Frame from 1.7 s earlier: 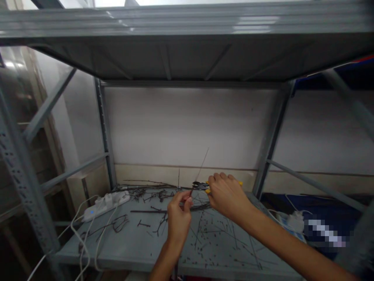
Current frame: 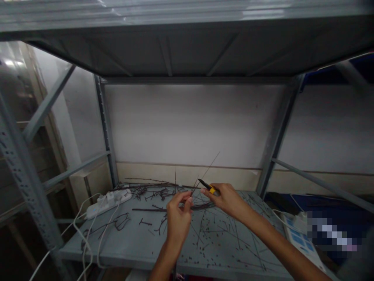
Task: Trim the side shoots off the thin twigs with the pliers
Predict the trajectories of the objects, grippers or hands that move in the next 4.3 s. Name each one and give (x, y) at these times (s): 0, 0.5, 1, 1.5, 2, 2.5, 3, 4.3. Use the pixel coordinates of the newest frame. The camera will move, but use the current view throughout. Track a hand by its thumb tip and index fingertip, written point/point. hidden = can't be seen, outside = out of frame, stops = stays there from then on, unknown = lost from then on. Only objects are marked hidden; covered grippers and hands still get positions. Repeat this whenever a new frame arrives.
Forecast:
yellow-handled pliers: (212, 190) (213, 187) (192, 183) (188, 181) (202, 197) (218, 188) (220, 185) (182, 184)
bunch of thin dark twigs: (188, 200) (186, 203) (181, 215) (182, 203) (187, 198) (184, 198) (183, 198) (170, 212)
left hand: (192, 198)/(193, 194) (191, 196)/(190, 193) (185, 198)/(185, 194) (184, 200)/(184, 197) (192, 187)/(192, 186) (193, 191)/(193, 193) (192, 192)/(192, 194) (176, 215)/(182, 224)
right hand: (202, 188)/(209, 198) (202, 184)/(209, 193) (181, 182)/(186, 181) (178, 181)/(181, 182) (187, 194)/(191, 199) (211, 188)/(213, 190) (212, 185)/(215, 186) (171, 186)/(176, 185)

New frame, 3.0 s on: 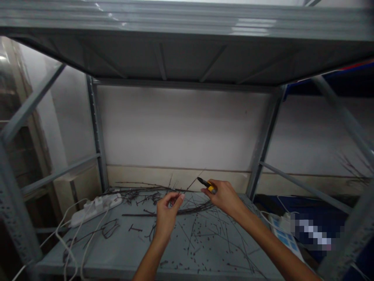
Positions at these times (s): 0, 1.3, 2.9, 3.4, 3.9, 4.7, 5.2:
yellow-handled pliers: (210, 188) (174, 188) (195, 207) (168, 203) (172, 209) (190, 222) (192, 222)
bunch of thin dark twigs: (174, 202) (161, 217) (186, 228) (158, 237) (166, 221) (179, 218) (181, 216)
left hand: (183, 196)/(183, 198) (165, 220)/(170, 229) (201, 217)/(194, 226) unknown
right hand: (203, 188)/(206, 189) (163, 190)/(168, 189) (184, 204)/(186, 208) (156, 207)/(166, 198) (163, 213)/(165, 213) (180, 215)/(180, 225) (183, 213)/(181, 226)

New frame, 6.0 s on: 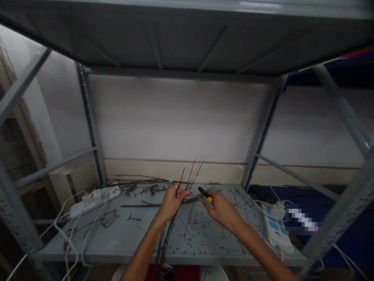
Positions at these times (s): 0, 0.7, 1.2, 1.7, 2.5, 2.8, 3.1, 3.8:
yellow-handled pliers: (209, 198) (202, 189) (209, 178) (206, 170) (205, 168) (202, 165) (195, 172) (181, 173)
bunch of thin dark twigs: (174, 215) (175, 211) (178, 196) (181, 194) (181, 195) (177, 195) (167, 207) (170, 206)
left hand: (189, 191)/(180, 194) (190, 192)/(180, 196) (187, 191)/(178, 196) (188, 193)/(181, 200) (189, 195)/(179, 200) (184, 190)/(175, 197) (174, 186)/(166, 193) (173, 187)/(164, 193)
right hand: (203, 199)/(205, 198) (199, 190)/(203, 192) (202, 178)/(208, 183) (200, 172)/(208, 173) (202, 171)/(206, 172) (198, 167)/(201, 170) (190, 175)/(195, 177) (172, 178)/(174, 177)

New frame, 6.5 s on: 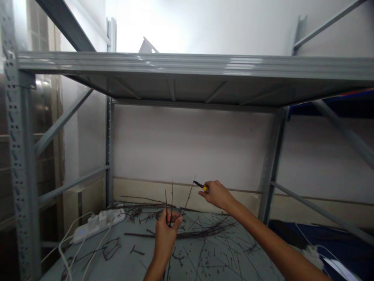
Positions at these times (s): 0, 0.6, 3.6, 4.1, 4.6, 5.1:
yellow-handled pliers: (205, 188) (200, 188) hidden hidden outside outside
bunch of thin budded twigs: (188, 235) (188, 235) (189, 231) (186, 193) (204, 200) (195, 257)
left hand: (180, 217)/(173, 221) (178, 218)/(171, 223) (178, 240)/(178, 233) (175, 196)/(174, 195) (191, 223)/(187, 219) (187, 278)/(182, 272)

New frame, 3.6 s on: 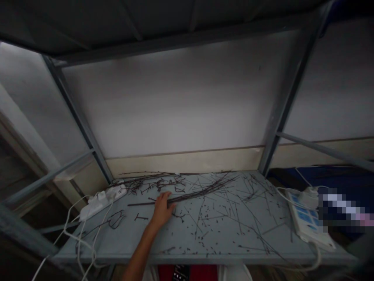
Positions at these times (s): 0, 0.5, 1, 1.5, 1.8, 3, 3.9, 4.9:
yellow-handled pliers: hidden hidden (227, 249) (210, 254) (210, 262) (206, 270) (192, 262) (194, 273)
bunch of thin budded twigs: (186, 197) (175, 164) (191, 171) (183, 229) (184, 243) (173, 246) (168, 241) (166, 250)
left hand: (176, 206)/(175, 199) (164, 169)/(164, 168) (174, 202)/(172, 195) (174, 257)/(171, 247) (177, 265)/(173, 249) outside/(173, 264) outside/(174, 279) (167, 271)/(166, 267)

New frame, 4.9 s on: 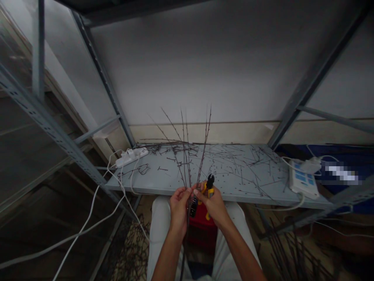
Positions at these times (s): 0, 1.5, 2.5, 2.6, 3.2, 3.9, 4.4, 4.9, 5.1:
yellow-handled pliers: (210, 190) (211, 184) (215, 189) (213, 188) (210, 187) (215, 175) (213, 170) (214, 162) (213, 161)
bunch of thin budded twigs: (189, 180) (192, 177) (192, 178) (192, 179) (191, 180) (192, 175) stops
right hand: (196, 189)/(202, 190) (198, 181)/(201, 180) (210, 188)/(213, 189) (210, 188)/(213, 188) (212, 188)/(211, 185) (200, 178)/(204, 176) (200, 170)/(202, 169) (201, 163)/(203, 162) (200, 162)/(203, 162)

